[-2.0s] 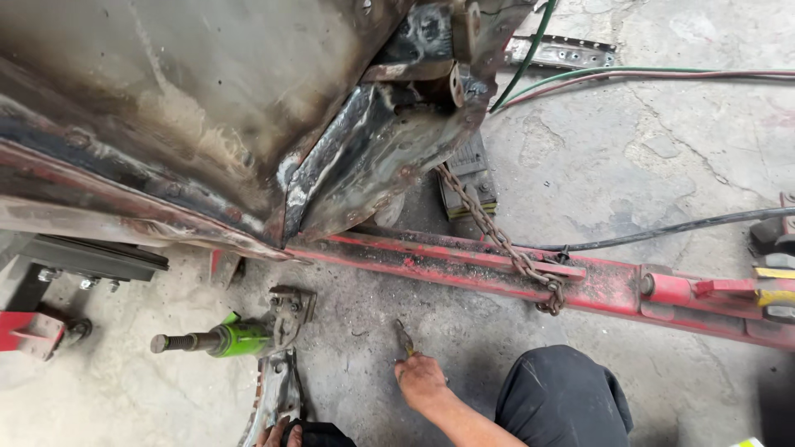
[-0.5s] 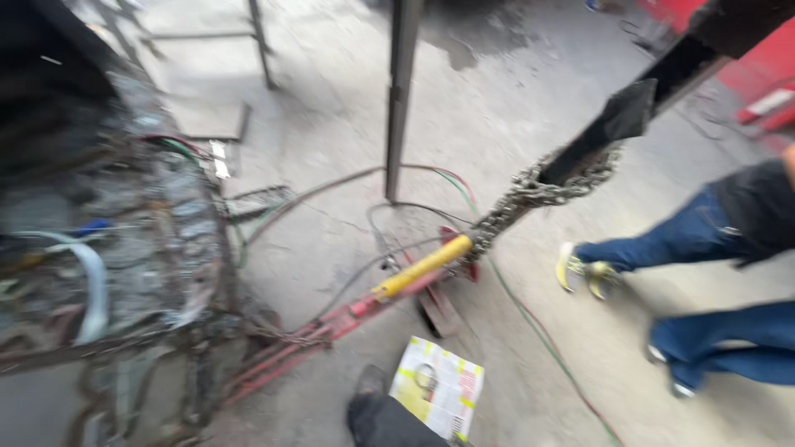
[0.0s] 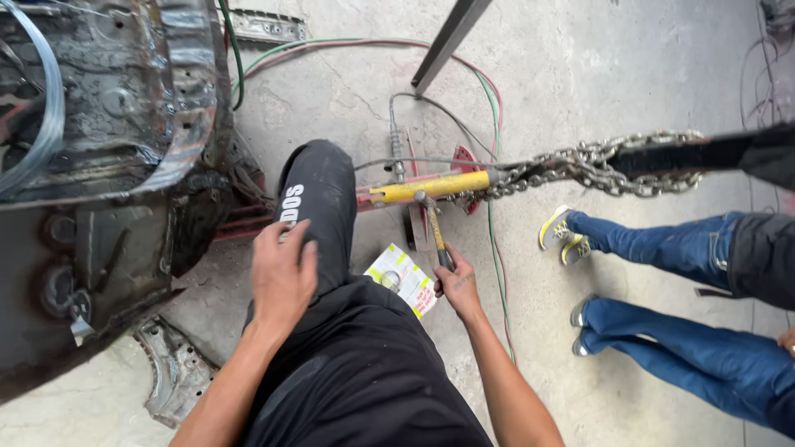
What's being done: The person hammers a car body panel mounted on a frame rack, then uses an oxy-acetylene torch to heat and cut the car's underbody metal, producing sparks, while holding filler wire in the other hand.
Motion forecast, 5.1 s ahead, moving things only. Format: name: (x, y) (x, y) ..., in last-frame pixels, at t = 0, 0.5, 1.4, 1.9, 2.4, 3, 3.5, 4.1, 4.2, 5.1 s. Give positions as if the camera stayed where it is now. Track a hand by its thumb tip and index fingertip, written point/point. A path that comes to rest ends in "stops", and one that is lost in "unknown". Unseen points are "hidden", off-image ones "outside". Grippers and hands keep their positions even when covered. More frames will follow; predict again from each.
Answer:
yellow-handled hammer: (436, 232) (376, 99) (27, 64) (54, 43) outside stops
blue lighter: outside outside outside outside outside outside outside (229, 23) (196, 12) outside
left hand: (311, 251)/(304, 229) (379, 116)/(381, 122) (78, 76)/(66, 88) (90, 56)/(53, 75) (78, 18)/(64, 15) (97, 3)/outside outside (254, 35)/(248, 42) (222, 11)/(220, 18) outside
right hand: (437, 271)/(443, 247) (390, 144)/(393, 119) outside outside outside outside outside outside outside outside

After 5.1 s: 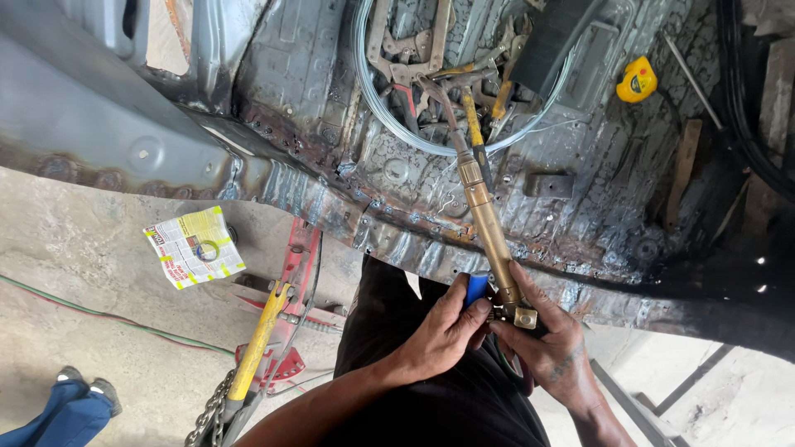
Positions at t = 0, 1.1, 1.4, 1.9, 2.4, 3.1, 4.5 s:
brass oxy-acetylene torch with hoses: (483, 217) (407, 266) (423, 278) (462, 290) (474, 282) (474, 285) (467, 279)
blue lighter: (476, 288) (337, 237) (328, 187) (342, 180) (353, 169) (351, 162) (365, 203)
left hand: (487, 305)/(486, 300) (336, 243)/(350, 255) (334, 200)/(338, 195) (350, 187)/(346, 175) (354, 176)/(357, 160) (345, 157)/(362, 145) (369, 190)/(377, 197)
right hand: (496, 329)/(514, 266) (449, 377)/(453, 318) (475, 398)/(481, 341) (523, 377)/(521, 347) (521, 358)/(523, 332) (535, 382)/(530, 349) (508, 404)/(518, 353)

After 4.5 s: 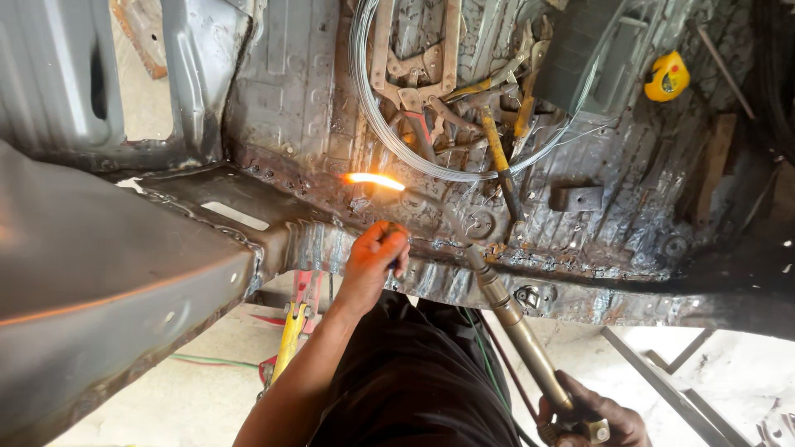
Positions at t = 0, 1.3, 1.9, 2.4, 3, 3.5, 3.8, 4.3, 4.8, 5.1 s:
brass oxy-acetylene torch with hoses: (513, 325) (670, 317) (621, 275) (612, 261) (643, 286) (615, 333) (642, 349) (575, 292) (575, 193) (577, 200)
blue lighter: (394, 255) (383, 215) stops
thin bent filler wire: (578, 135) (562, 140) (596, 150) (474, 219) (399, 355) (270, 340) (249, 341) (341, 377) (376, 215) (425, 294)
left hand: (395, 238)/(402, 241) (506, 179)/(502, 183) (545, 199)/(538, 196) (425, 248)/(423, 238) (382, 349)/(382, 341) (285, 339)/(289, 335) (275, 351)/(279, 347) (299, 388)/(309, 379) (365, 277)/(362, 275) (375, 262)/(376, 262)
right hand: (563, 439)/(566, 384) (650, 417)/(622, 396) (649, 386)/(616, 369) (664, 381)/(662, 333) (668, 415)/(669, 356) outside/(660, 403) outside/(697, 431) (653, 445)/(651, 362) (653, 331)/(638, 255) (656, 330)/(636, 254)

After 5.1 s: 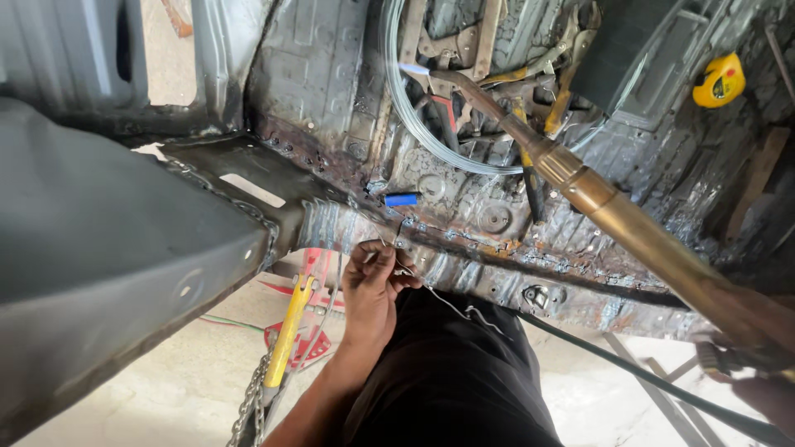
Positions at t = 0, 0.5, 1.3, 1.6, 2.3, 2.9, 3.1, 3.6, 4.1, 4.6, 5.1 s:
brass oxy-acetylene torch with hoses: (602, 209) (494, 166) (361, 120) (354, 126) (330, 123) (323, 132) (323, 133) (321, 130) (345, 141) (455, 216) (492, 374)
thin bent filler wire: (435, 293) (412, 240) (396, 198) (391, 186) (304, 170) (292, 162) (292, 162) (293, 163) (320, 177) (390, 239) (287, 298)
left hand: (386, 249)/(388, 249) (350, 214)/(354, 215) (340, 182)/(343, 184) (340, 178)/(342, 178) (338, 177)/(339, 177) (337, 174)/(339, 175) (336, 173)/(339, 175) (335, 172)/(337, 173) (358, 198)/(362, 197) (346, 292)/(347, 286) (244, 330)/(245, 324)
right hand: (667, 351)/(658, 271) (613, 283)/(585, 204) (431, 177)/(399, 132) (423, 180)/(396, 140) (387, 163)/(360, 136) (377, 172)/(357, 143) (373, 173)/(351, 144) (372, 173)/(349, 143) (407, 201)/(383, 155) (490, 318)/(489, 249) outside/(541, 429)

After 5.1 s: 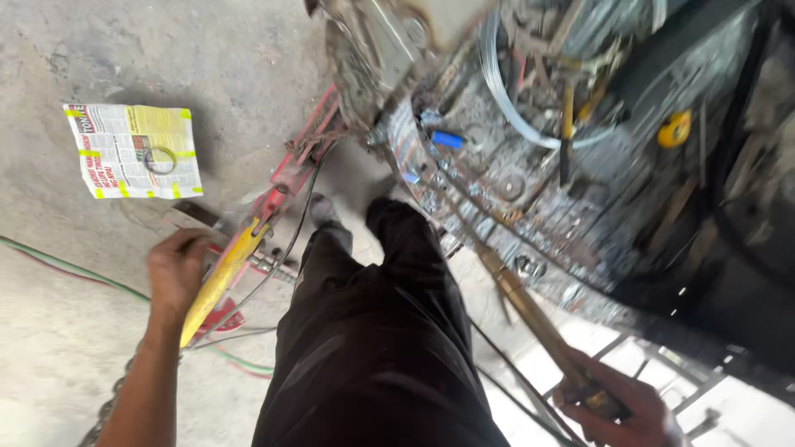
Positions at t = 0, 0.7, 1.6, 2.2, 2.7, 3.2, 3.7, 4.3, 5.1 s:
brass oxy-acetylene torch with hoses: (522, 302) (419, 157) (329, 12) (315, 3) (334, 22) (349, 34) (354, 39) (365, 48) (391, 59)
thin bent filler wire: (325, 189) (99, 240) (211, 19) (254, 40) (255, 43) (252, 41) (250, 42) (252, 43) (257, 51)
left hand: (206, 242)/(207, 235) (111, 275)/(105, 268) (184, 32)/(190, 27) (233, 50)/(240, 46) (233, 53)/(239, 50) (230, 51)/(236, 47) (230, 51)/(235, 47) (232, 53)/(236, 49) (237, 62)/(242, 58)
right hand: (564, 404)/(569, 346) (468, 254)/(463, 184) (281, 63)/(341, 25) (243, 15)/(323, 3) (257, 30)/(339, 21) (268, 41)/(354, 37) (273, 47)/(357, 40) (289, 60)/(368, 43) (315, 74)/(396, 47)

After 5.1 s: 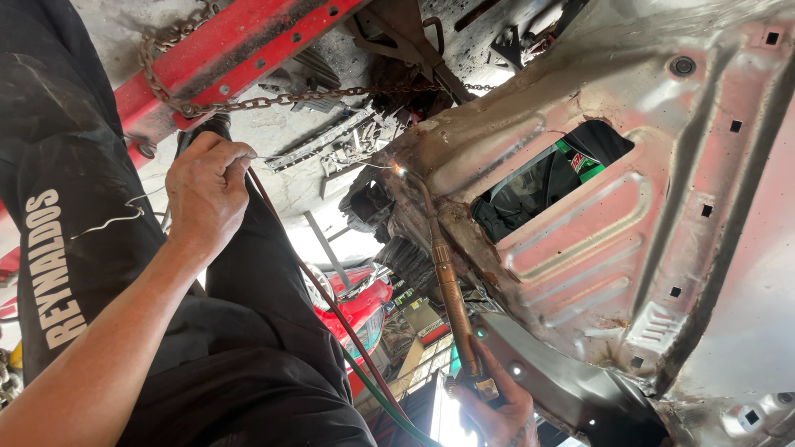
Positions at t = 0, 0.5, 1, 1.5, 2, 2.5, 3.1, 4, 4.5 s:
right hand: (456, 395)/(476, 345) (460, 396)/(478, 346) (477, 389)/(484, 348) (474, 390)/(483, 346) (458, 395)/(478, 348) (460, 395)/(479, 348) (459, 393)/(478, 347) (475, 389)/(483, 350) (476, 389)/(485, 349)

